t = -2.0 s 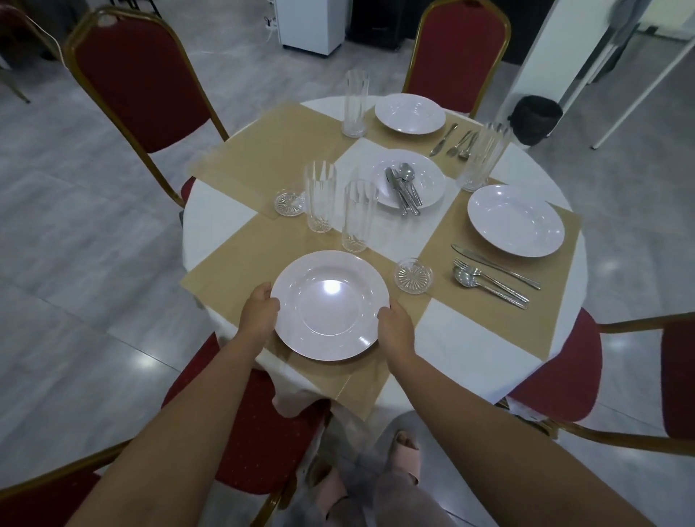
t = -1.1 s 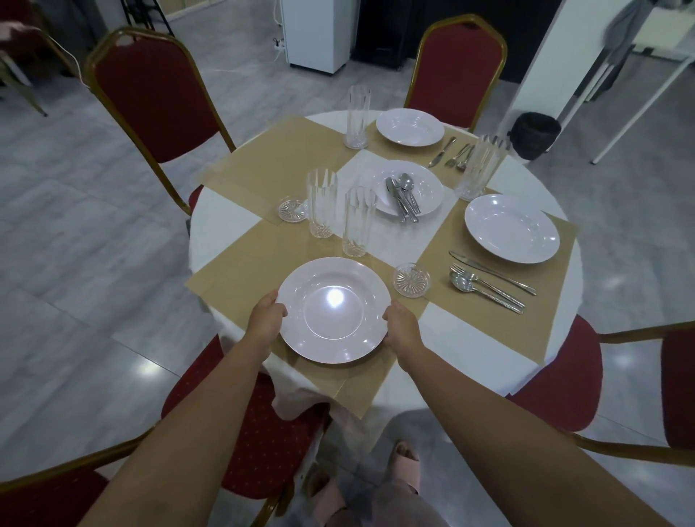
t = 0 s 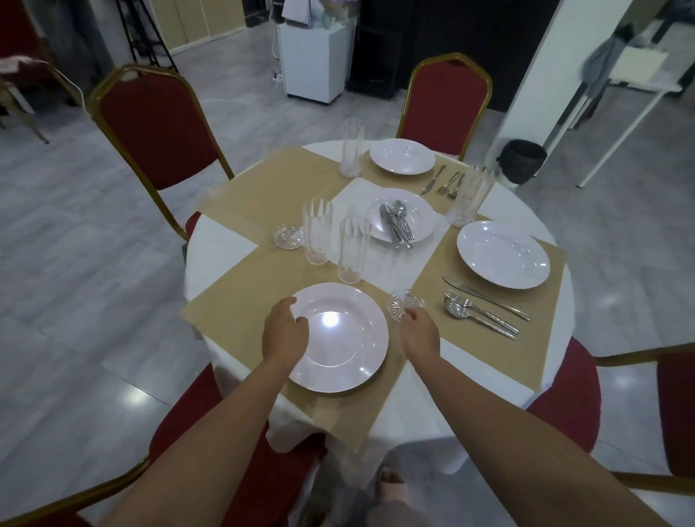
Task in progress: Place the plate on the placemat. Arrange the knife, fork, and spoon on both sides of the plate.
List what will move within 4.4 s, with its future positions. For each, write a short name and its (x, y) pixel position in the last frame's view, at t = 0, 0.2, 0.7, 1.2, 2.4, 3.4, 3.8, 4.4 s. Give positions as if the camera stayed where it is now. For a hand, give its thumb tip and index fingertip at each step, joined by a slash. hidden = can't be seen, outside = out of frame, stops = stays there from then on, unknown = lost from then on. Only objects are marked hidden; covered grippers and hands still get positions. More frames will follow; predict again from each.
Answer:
table knife: (389, 225) (389, 225) (389, 225) (392, 223) (422, 209) (426, 212) (427, 210) (431, 220)
left hand: (298, 318)/(293, 298) (334, 299)/(334, 286) (403, 250)/(398, 243) (393, 241)/(385, 238) (399, 223)/(399, 226) (390, 216)/(386, 221) (411, 220)/(401, 222) (415, 225)/(403, 220)
right hand: (407, 315)/(402, 309) (430, 296)/(422, 291) (448, 237)/(441, 238) (401, 232)/(403, 231) (430, 214)/(434, 215) (433, 217)/(436, 218) (435, 215)/(435, 217) (434, 225)/(433, 226)

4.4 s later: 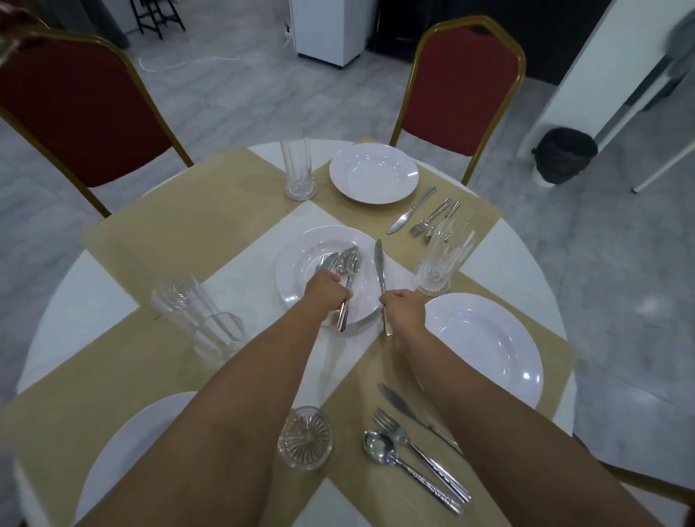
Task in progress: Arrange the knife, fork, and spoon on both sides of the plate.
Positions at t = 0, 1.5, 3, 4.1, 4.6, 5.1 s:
table knife: (382, 286) outside (86, 421) (121, 407) (140, 406) (143, 407)
metal fork: (338, 279) outside outside (38, 430) (51, 427) (51, 429)
metal spoon: (346, 287) outside outside (30, 423) (43, 420) (43, 422)
left hand: (353, 295)/(342, 283) outside outside (37, 436)/(42, 432) (46, 433)/(56, 426) (45, 438)/(54, 430)
right hand: (382, 298)/(379, 300) outside (69, 444)/(81, 436) (55, 456)/(102, 439) (75, 451)/(114, 447) (71, 453)/(116, 443)

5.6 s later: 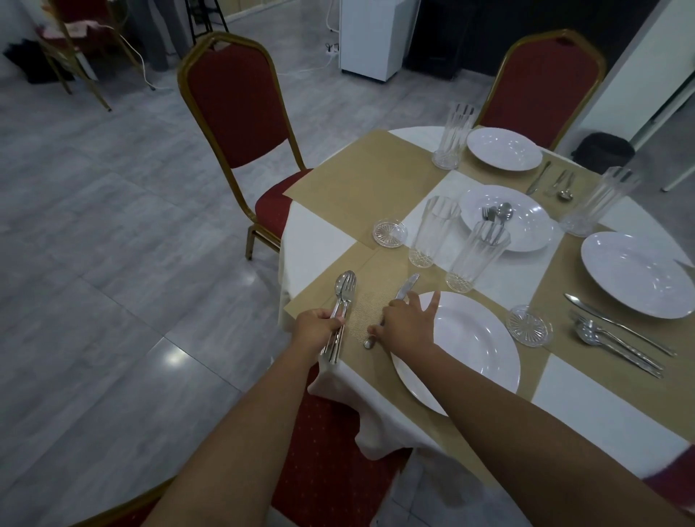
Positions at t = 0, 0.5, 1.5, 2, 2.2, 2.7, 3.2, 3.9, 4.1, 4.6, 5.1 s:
metal fork: (341, 316) (358, 313) (371, 299) stops
metal spoon: (335, 311) (351, 305) (361, 282) (360, 284) stops
left hand: (343, 321)/(342, 319) (360, 318)/(359, 314) (359, 285)/(360, 285) (355, 297)/(356, 288) (353, 299)/(356, 290) (352, 300)/(357, 293) (354, 300)/(356, 293) (352, 300)/(355, 295) (357, 301)/(356, 294) (354, 307)/(352, 299) (352, 308)/(350, 300)
right hand: (368, 324)/(386, 325) (359, 299)/(369, 311) (371, 287)/(370, 287) (375, 292)/(376, 293) (376, 291)/(374, 294) (373, 291)/(373, 292) (372, 292)/(373, 292) (386, 292)/(381, 293) (392, 297)/(391, 290) (391, 310)/(394, 310) (387, 308)/(391, 308)

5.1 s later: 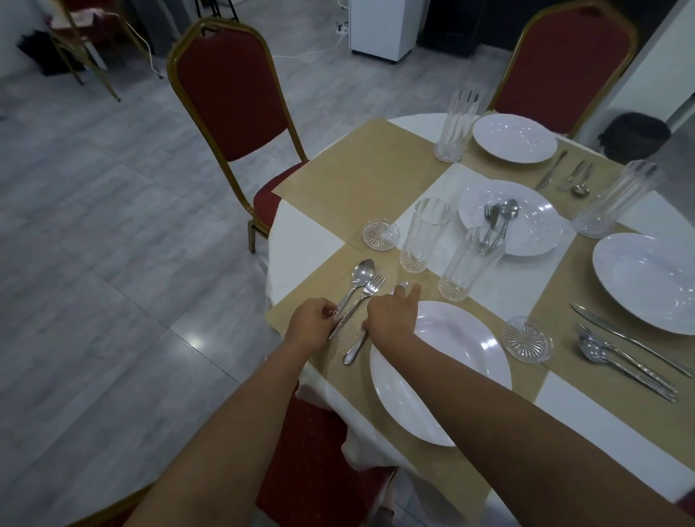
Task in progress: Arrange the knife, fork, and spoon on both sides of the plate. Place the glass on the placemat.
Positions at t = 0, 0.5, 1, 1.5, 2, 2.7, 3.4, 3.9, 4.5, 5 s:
tall clear glass: (470, 264) (470, 264) (470, 264) (471, 256) (485, 263) (556, 323) (550, 325) (551, 322) (556, 330) (556, 330)
left hand: (335, 317)/(334, 308) (337, 326)/(336, 312) (367, 321)/(370, 298) (417, 322)/(402, 297) (441, 370)/(420, 353) (548, 466)/(516, 423) (550, 467)/(513, 428) (550, 463)/(513, 422) (544, 473)/(515, 426) outside/(477, 495)
right hand: (371, 318)/(376, 318) (382, 306)/(391, 314) (466, 322)/(471, 311) (449, 277)/(491, 264) (468, 268)/(500, 261) (540, 336)/(574, 322) (537, 356)/(557, 330) (535, 353)/(558, 331) (572, 377)/(573, 354) outside/(568, 482)

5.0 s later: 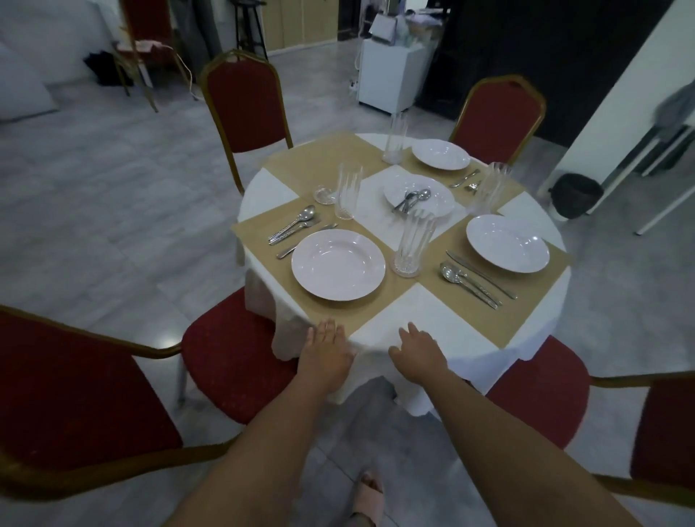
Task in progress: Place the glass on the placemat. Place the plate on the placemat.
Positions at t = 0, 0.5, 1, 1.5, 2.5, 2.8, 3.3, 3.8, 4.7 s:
left hand: (351, 347)/(337, 320) (302, 418)/(281, 390) outside/(173, 517) outside outside outside outside (26, 188)/(34, 185) (204, 134)/(215, 136)
right hand: (394, 345)/(402, 329) (346, 408)/(351, 394) (264, 506)/(271, 473) outside outside outside outside (54, 193)/(79, 196) (212, 152)/(223, 161)

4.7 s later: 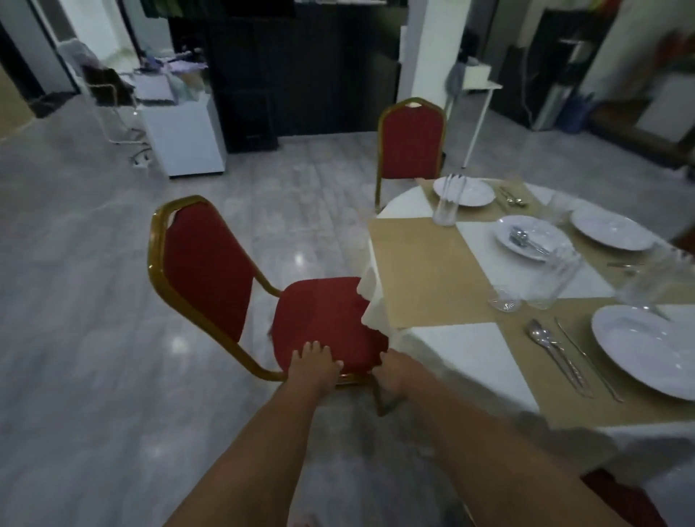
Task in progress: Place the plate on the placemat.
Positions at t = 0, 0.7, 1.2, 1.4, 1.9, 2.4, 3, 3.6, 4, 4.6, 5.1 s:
white plate with cutlery: (533, 238) (533, 238) (533, 238) (533, 238) (533, 238) (532, 243) (524, 242) (513, 240) (493, 228) (447, 245) (428, 262)
left hand: (339, 357)/(325, 344) (426, 282)/(418, 274) (463, 255)/(459, 247) (476, 242)/(474, 235) (501, 239)/(494, 239) (502, 234)/(501, 220) (494, 236)/(493, 219) (480, 222)/(486, 222) (461, 210)/(473, 210) (425, 221)/(434, 225) (412, 235)/(421, 237)
right hand: (378, 369)/(381, 364) (464, 302)/(468, 311) (499, 268)/(504, 276) (512, 250)/(523, 254) (553, 227)/(556, 233) (553, 235)/(570, 241) (548, 246)/(569, 254) (545, 245)/(560, 255) (525, 234)/(541, 244) (471, 254)/(483, 265) (439, 274)/(455, 288)

